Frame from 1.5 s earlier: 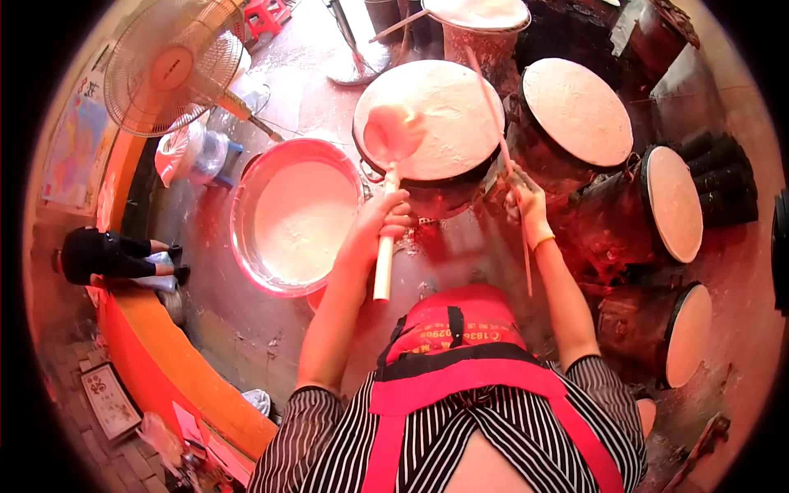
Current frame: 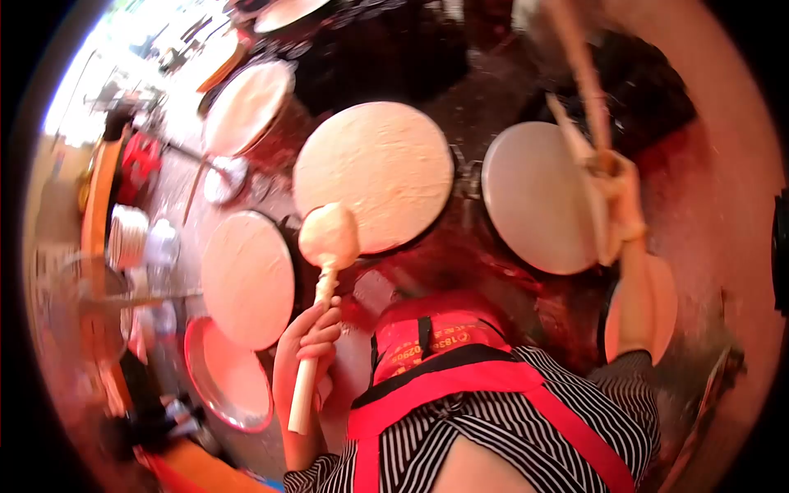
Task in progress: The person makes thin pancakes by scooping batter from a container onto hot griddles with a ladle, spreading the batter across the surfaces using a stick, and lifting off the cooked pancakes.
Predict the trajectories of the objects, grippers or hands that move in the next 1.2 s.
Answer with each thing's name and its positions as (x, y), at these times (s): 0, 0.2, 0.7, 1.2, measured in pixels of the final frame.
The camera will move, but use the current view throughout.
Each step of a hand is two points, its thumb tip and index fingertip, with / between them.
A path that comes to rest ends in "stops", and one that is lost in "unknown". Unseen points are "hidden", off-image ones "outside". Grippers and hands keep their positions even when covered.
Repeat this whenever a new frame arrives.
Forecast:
ladle with pale wooden handle: (322, 299) (281, 305) (187, 301) (163, 283)
long thin wooden stick: (593, 99) (557, 19) (227, 47) (286, 107)
thin round cooked pancake: (588, 179) (538, 120) (209, 87) (241, 111)
left hand: (315, 305)/(330, 302) (278, 307)/(289, 304) (187, 301)/(193, 298) (164, 283)/(169, 281)
right hand: (590, 170)/(589, 163) (550, 68)/(548, 74) (217, 15)/(217, 20) (275, 114)/(284, 119)

